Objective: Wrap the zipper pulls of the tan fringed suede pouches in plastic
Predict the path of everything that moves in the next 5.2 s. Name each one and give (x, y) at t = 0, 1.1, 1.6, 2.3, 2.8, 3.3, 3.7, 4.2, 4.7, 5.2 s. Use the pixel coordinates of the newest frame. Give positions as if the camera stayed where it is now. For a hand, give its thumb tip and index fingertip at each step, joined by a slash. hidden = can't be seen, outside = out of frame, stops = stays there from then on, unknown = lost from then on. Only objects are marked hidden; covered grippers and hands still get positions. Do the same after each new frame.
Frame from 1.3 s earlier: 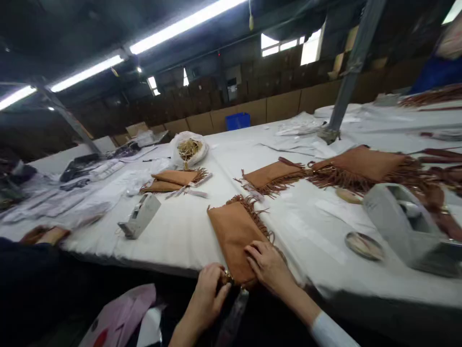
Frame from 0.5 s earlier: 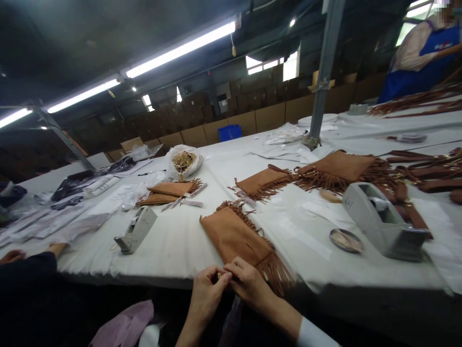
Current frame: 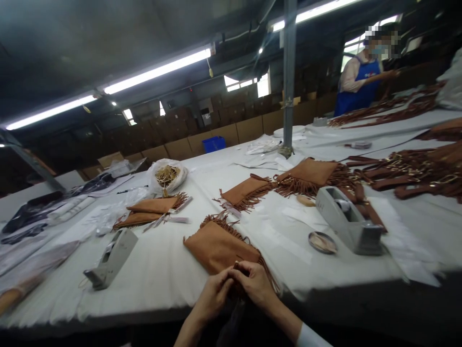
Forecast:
tan fringed suede pouch: (222, 251) (220, 252) (220, 251) (221, 251) (221, 251) (220, 253) (213, 250) stops
small clear plastic sleeve: hidden hidden hidden hidden (313, 218) (269, 234) (243, 248) (241, 251) stops
left hand: (234, 277)/(241, 267) (240, 263)/(243, 273) unknown
right hand: (231, 269)/(232, 277) (323, 241)/(326, 250) unknown

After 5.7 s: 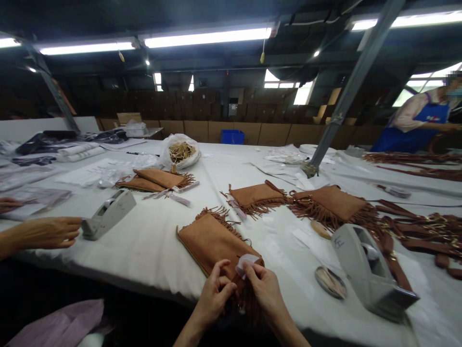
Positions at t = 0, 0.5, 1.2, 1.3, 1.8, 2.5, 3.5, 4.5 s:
left hand: (235, 280)/(228, 264) (236, 281)/(231, 259) (241, 272)/(243, 279) (240, 272)/(243, 282) (239, 277)/(240, 290) (241, 285)/(242, 285) (241, 284)/(242, 277) (237, 274)/(236, 274)
right hand: (243, 261)/(242, 276) (243, 261)/(248, 282) (245, 265)/(243, 277) (246, 263)/(245, 277) (248, 265)/(245, 278) (254, 261)/(249, 277) stops

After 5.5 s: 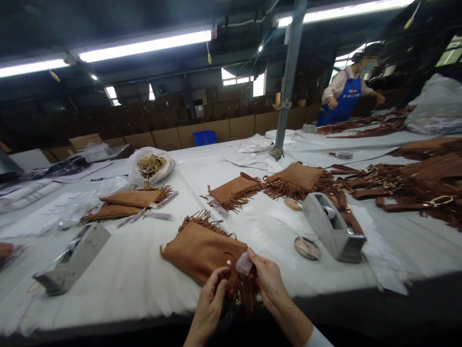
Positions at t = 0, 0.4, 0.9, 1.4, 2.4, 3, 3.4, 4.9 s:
small clear plastic sleeve: (245, 263) (244, 261) (240, 261) (233, 265) (204, 318) (213, 327) hidden (204, 336)
left hand: (226, 277)/(228, 269) (229, 279)/(233, 274) (230, 276)/(235, 276) (227, 277)/(223, 273) (211, 319)/(219, 327) (214, 298)/(225, 314) unknown
right hand: (247, 248)/(243, 260) (246, 246)/(244, 259) (243, 248)/(242, 264) (234, 258)/(234, 276) (222, 324)/(209, 316) (225, 299)/(215, 295) (222, 314)/(223, 329) (208, 309)/(214, 332)

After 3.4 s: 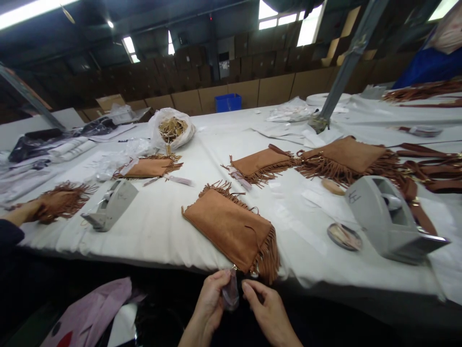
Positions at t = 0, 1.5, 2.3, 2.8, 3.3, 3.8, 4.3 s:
small clear plastic sleeve: hidden (224, 295) (222, 298) (222, 296) (225, 291) (222, 308) (221, 309)
right hand: (244, 282)/(242, 293) (229, 275)/(233, 293) (226, 277)/(232, 292) (225, 278)/(231, 294) unknown

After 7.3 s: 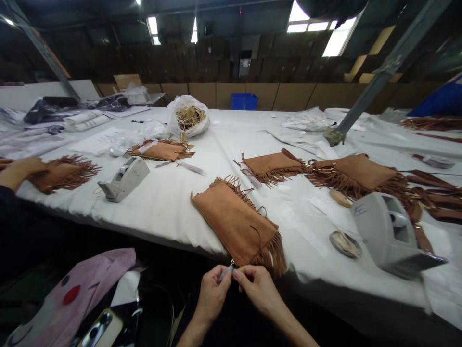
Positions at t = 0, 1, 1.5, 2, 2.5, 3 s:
piece of clear tape: (232, 272) hidden hidden (255, 275) (232, 272) hidden
left hand: (233, 269)/(233, 280) (241, 261)/(243, 271) unknown

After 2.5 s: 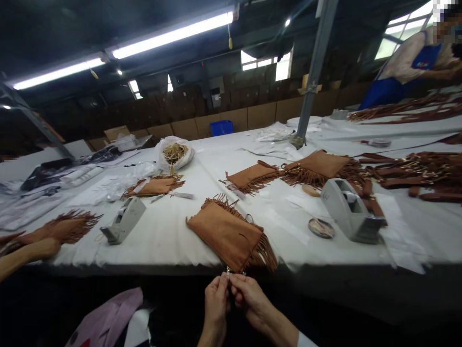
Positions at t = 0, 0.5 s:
right hand: (228, 273)/(229, 284) (223, 266)/(218, 273)

